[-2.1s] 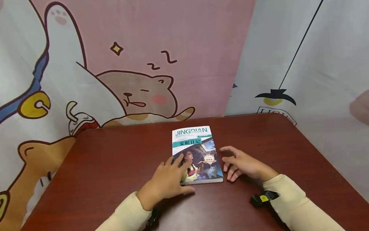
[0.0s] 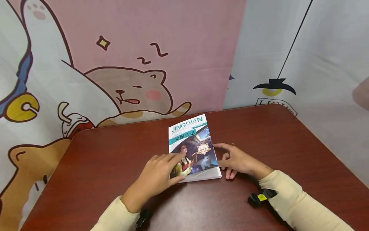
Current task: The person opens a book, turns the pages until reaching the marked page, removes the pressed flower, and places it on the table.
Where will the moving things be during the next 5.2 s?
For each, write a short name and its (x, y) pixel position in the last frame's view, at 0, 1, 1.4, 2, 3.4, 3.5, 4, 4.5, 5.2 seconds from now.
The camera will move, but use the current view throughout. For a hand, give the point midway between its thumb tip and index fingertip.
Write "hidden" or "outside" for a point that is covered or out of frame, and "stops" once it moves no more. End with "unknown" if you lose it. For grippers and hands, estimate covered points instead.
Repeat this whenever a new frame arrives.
paperback book with teal and white cover: (192, 148) (191, 151) (191, 151) (191, 151) (176, 151) stops
left hand: (190, 166) (182, 162) (179, 158) (179, 161) (157, 172) (156, 173) (158, 177) (162, 177) (194, 167)

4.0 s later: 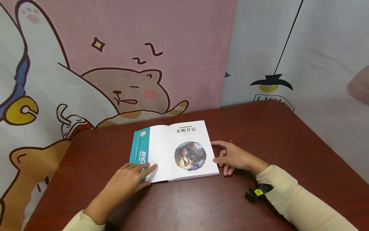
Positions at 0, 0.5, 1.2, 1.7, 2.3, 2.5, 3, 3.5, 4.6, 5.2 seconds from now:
left hand: (156, 176) (160, 175) (191, 165) (195, 168) (196, 167) (196, 166) (196, 166) (195, 166) (195, 159) (194, 154)

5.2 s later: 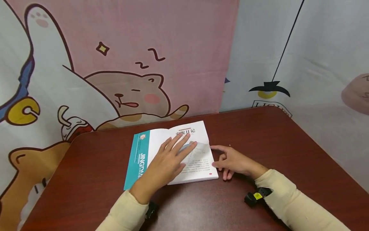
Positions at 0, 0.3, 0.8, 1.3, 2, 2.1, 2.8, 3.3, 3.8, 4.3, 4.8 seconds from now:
left hand: (194, 156) (193, 159) (191, 161) (189, 164) (186, 162) (185, 161) (182, 161) (181, 161) (180, 161) stops

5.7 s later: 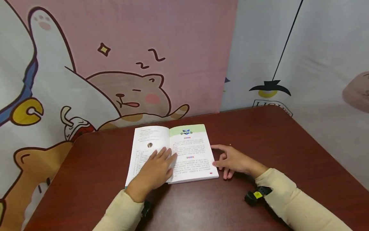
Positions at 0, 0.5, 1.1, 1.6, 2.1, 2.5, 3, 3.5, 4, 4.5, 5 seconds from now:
left hand: (178, 162) (179, 161) (188, 167) (189, 170) (189, 170) (189, 169) (189, 169) (189, 169) (189, 169) (190, 166) (193, 161)

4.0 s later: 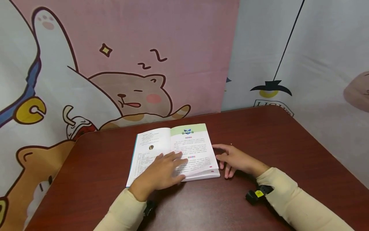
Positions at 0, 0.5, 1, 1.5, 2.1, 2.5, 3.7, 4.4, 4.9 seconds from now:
left hand: (190, 168) (191, 165) (194, 160) (192, 156) (191, 161) (190, 161) (187, 160) (185, 159) (183, 159)

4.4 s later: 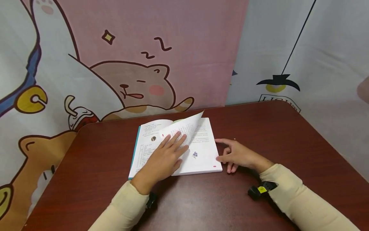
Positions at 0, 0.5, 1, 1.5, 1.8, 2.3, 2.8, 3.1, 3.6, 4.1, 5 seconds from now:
left hand: (188, 154) (186, 154) (187, 154) (185, 154) (185, 154) (184, 155) (186, 156) (193, 162) stops

